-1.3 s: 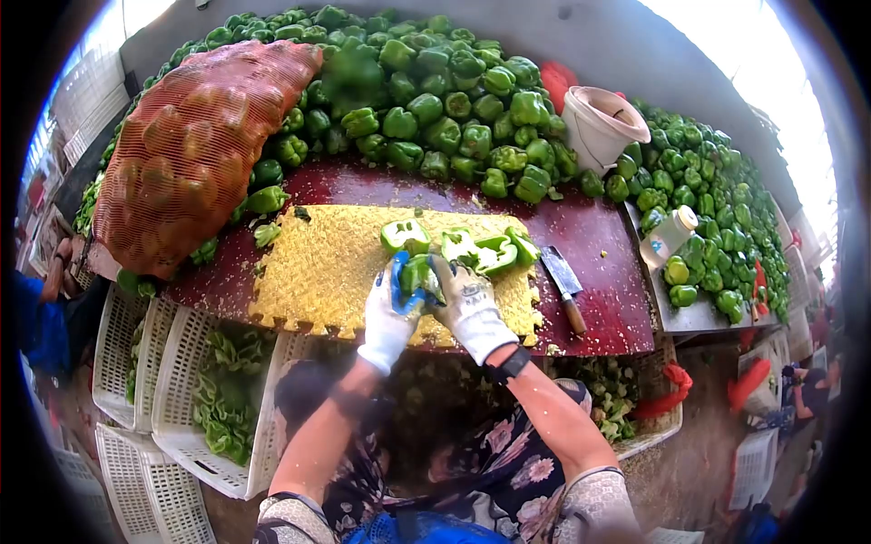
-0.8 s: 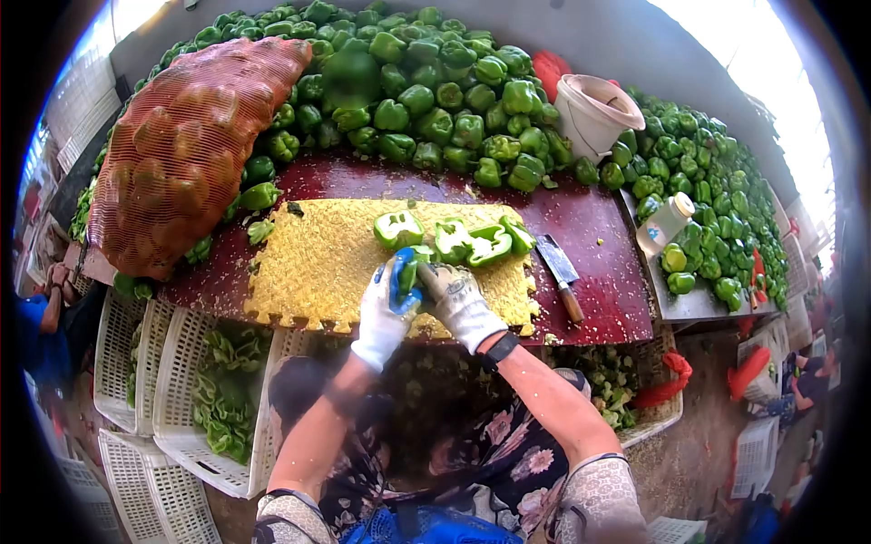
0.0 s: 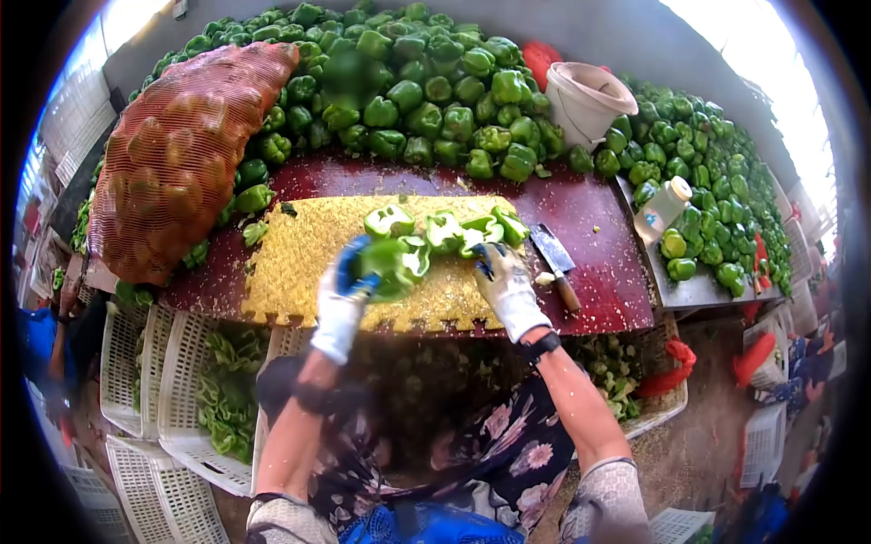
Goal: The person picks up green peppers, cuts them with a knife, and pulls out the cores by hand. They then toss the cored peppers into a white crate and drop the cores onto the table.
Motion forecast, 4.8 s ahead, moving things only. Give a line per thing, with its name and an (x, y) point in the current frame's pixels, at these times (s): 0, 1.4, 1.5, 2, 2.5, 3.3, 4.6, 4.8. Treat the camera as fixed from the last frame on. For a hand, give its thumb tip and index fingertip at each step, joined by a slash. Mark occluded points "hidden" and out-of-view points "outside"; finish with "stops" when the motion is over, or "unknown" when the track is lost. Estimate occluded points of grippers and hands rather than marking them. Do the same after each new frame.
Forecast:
green pepper half: (412, 256) (396, 281) (400, 281) (219, 302) hidden hidden hidden hidden
green pepper half: (389, 222) (389, 222) (389, 222) (389, 222) (377, 229) (372, 300) (220, 295) (231, 316)
left hand: (379, 276)/(366, 239) (395, 276)/(397, 256) (397, 276)/(396, 257) (200, 309)/(232, 267) (329, 260)/(334, 252) (377, 287)/(386, 271) (208, 303)/(247, 271) (305, 270)/(332, 267)
right hand: (476, 269)/(485, 245) (404, 315)/(401, 288) (414, 310)/(411, 284) (459, 266)/(469, 235) (398, 236)/(383, 214) (377, 321)/(380, 283) (489, 252)/(488, 228) (488, 254)/(491, 235)

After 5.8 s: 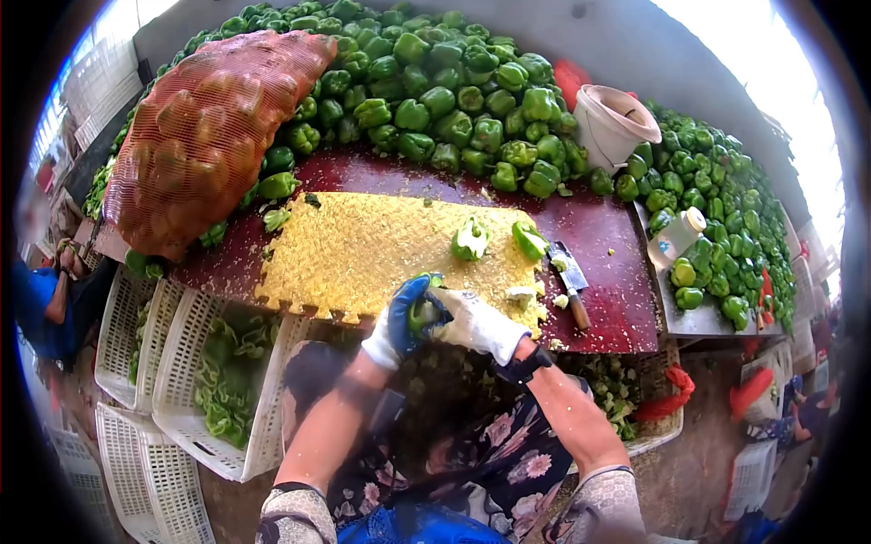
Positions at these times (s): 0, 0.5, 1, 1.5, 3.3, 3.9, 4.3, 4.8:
green pepper half: (426, 307) (411, 298) (257, 279) hidden hidden hidden hidden hidden
green pepper half: (470, 241) (470, 241) (469, 241) (421, 291) (344, 296) hidden hidden hidden
green pepper half: (529, 241) (529, 241) (529, 241) (529, 241) (523, 243) (531, 241) (431, 263) (416, 313)
left hand: (422, 292)/(434, 277) (400, 271)/(407, 266) (233, 278)/(275, 260) (400, 263)/(404, 245) (311, 270)/(326, 261) (349, 264)/(367, 247) (421, 267)/(401, 236) (397, 275)/(410, 256)
right hand: (435, 325)/(424, 287) (461, 286)/(469, 270) (485, 253)/(484, 233) (420, 313)/(421, 269) (512, 257)/(532, 232) (517, 249)/(525, 237) (422, 298)/(435, 258) (400, 323)/(398, 299)

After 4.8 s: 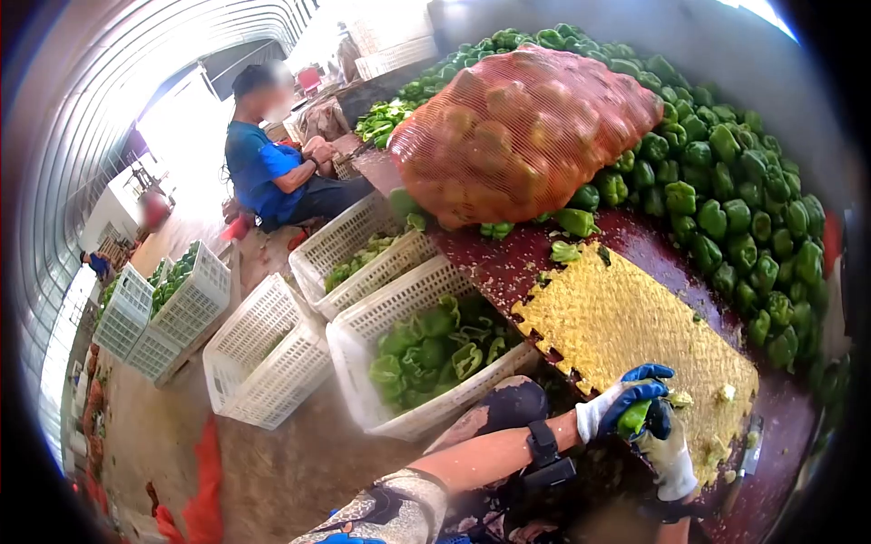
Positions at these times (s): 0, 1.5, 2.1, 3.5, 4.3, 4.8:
green pepper half: (634, 416) (644, 406) (646, 401) (661, 409) (469, 281) hidden
pale pepper core: hidden (685, 402) (673, 396) (704, 403) stops
left hand: (661, 385)/(674, 371) (682, 397)/(690, 387) (681, 393)/(681, 381) (688, 405)/(701, 375) (460, 268)/(484, 259) (713, 383)/(716, 360)
right hand: (631, 425)/(640, 401) (656, 423)/(678, 394) (676, 405)/(692, 394) (667, 424)/(669, 406) (760, 454)/(778, 441) (743, 495)/(756, 492)

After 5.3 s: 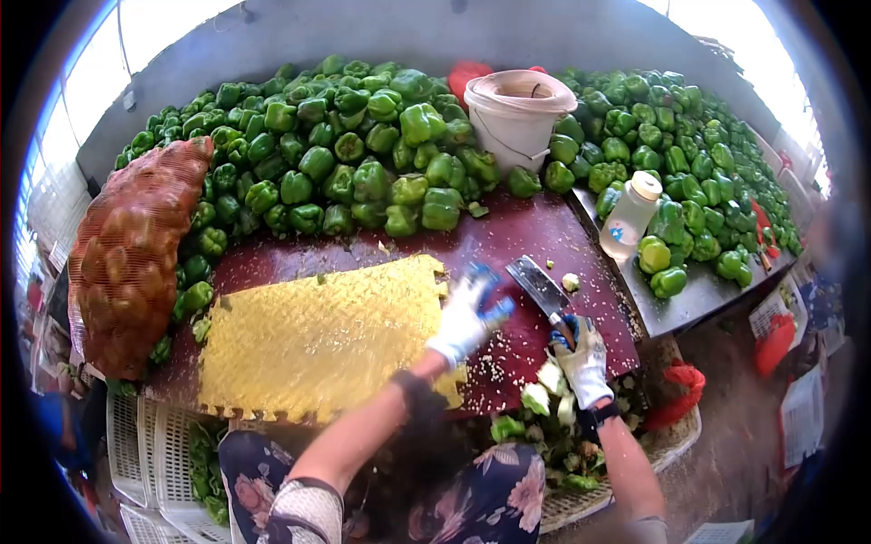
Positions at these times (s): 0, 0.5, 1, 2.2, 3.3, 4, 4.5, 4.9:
cleaver with wooden handle: (544, 295) (540, 296) (540, 295) (542, 296) (534, 281) (368, 350) (518, 310) (523, 321)
green bell pepper: hidden hidden hidden (404, 266) (375, 338) (350, 364) stops
green bell pepper: (441, 208) (450, 214) (475, 237) (487, 244) stops
yellow-green bell pepper: (400, 220) (416, 240) (436, 265) (457, 269) stops
small green bell pepper: hidden hidden (397, 260) (365, 257) stops
large green bell pepper: (422, 124) (422, 124) (422, 132) (386, 202) stops
left hand: (511, 307)/(494, 272) (451, 191)/(426, 186) (426, 209)/(411, 195) (395, 292)/(402, 272) (385, 356)/(371, 299) (312, 353)/(305, 345) (342, 378)/(331, 360) (304, 359)/(298, 347)
right hand: (556, 339)/(572, 314) (552, 343)/(569, 317) (554, 340)/(568, 317) (554, 339)/(570, 316) (540, 343)/(540, 329) (383, 391)/(402, 389) (514, 352)/(536, 336) (404, 319)/(428, 301)

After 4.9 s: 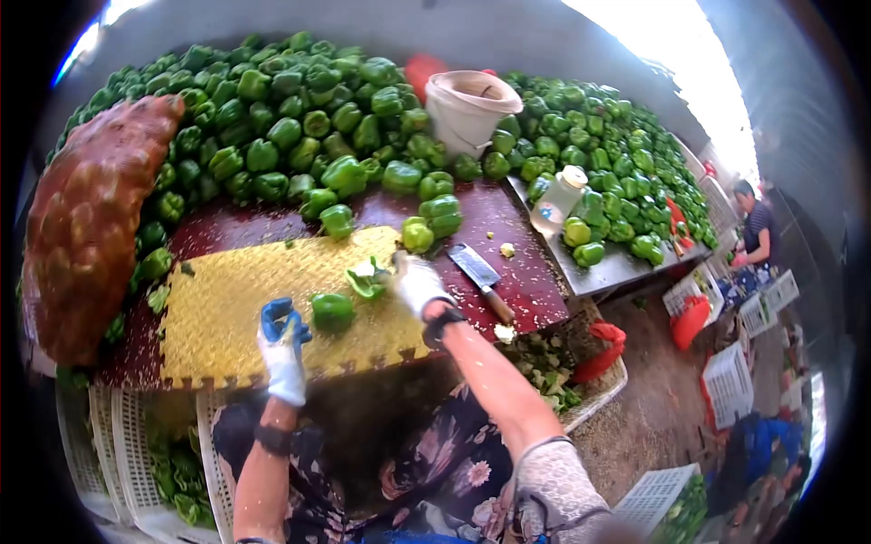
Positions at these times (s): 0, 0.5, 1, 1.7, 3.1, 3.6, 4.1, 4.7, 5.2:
green bell pepper: (332, 311) (332, 311) (332, 311) (332, 311) (332, 311) (332, 311) (332, 311) (324, 309) (314, 335)
green pepper half: (366, 280) (351, 281) (315, 329) (313, 333) (346, 355) (331, 355) (341, 361) hidden hidden
left hand: (296, 309)/(289, 299) (317, 313)/(303, 290) (313, 330)/(308, 305) (307, 331)/(308, 308) (338, 350)/(342, 329) (336, 350)/(337, 332) (335, 358)/(337, 338) (194, 332)/(215, 314) (281, 318)/(308, 306)
right hand: (383, 271)/(400, 257) (372, 284)/(379, 272) (347, 323)/(341, 301) (336, 337)/(339, 317) (378, 356)/(376, 311) (353, 343)/(335, 320) (361, 327)/(358, 310) (332, 322)/(324, 280) (334, 337)/(314, 301)

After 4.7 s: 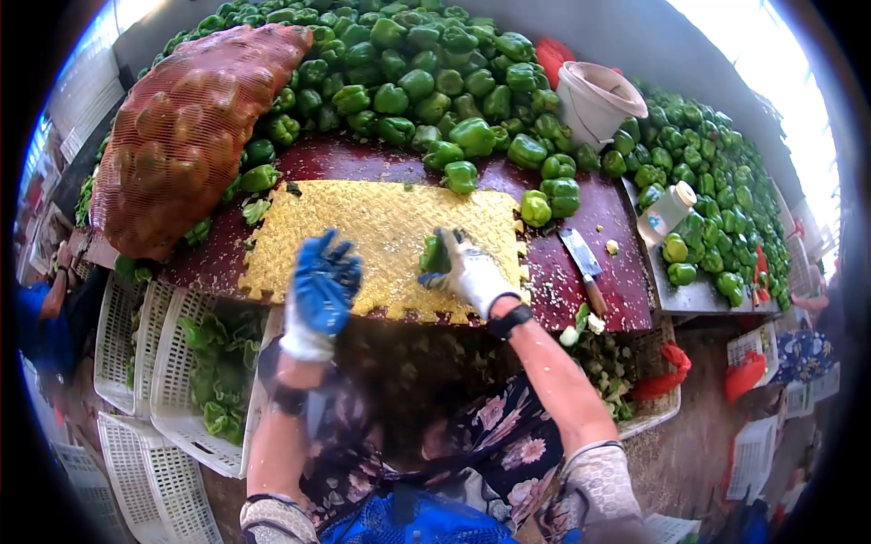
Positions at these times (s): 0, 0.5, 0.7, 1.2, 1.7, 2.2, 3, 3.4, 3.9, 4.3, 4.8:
cleaver with wooden handle: (584, 262) (584, 262) (584, 262) (584, 262) (584, 262) (584, 262) (584, 262) (584, 262) (584, 262) (581, 258) (562, 248)
green bell pepper: (437, 254) (423, 273) (417, 267) (412, 272) (409, 279) (401, 275) (451, 260) (441, 272) (429, 281) (443, 285) (412, 283)
pale pepper core: hidden hidden (418, 278) hidden hidden hidden (437, 227) stops
left hand: (302, 243)/(328, 231) (398, 251)/(427, 246) (396, 253)/(415, 237) (398, 258)/(409, 242) (399, 262)/(403, 258) (376, 252)/(394, 251) (406, 257)/(426, 248) (437, 285)/(437, 252) (419, 283)/(426, 247) (437, 293)/(434, 251) (414, 284)/(402, 261)
right hand: (444, 269)/(446, 226) (449, 280)/(442, 240) (458, 260)/(468, 235) (430, 297)/(420, 261) (408, 290)/(420, 263) (425, 277)/(445, 238) (485, 249)/(457, 242) (476, 259)/(455, 250) (516, 262)/(521, 247) (575, 288)/(598, 267) (565, 282)/(572, 269)

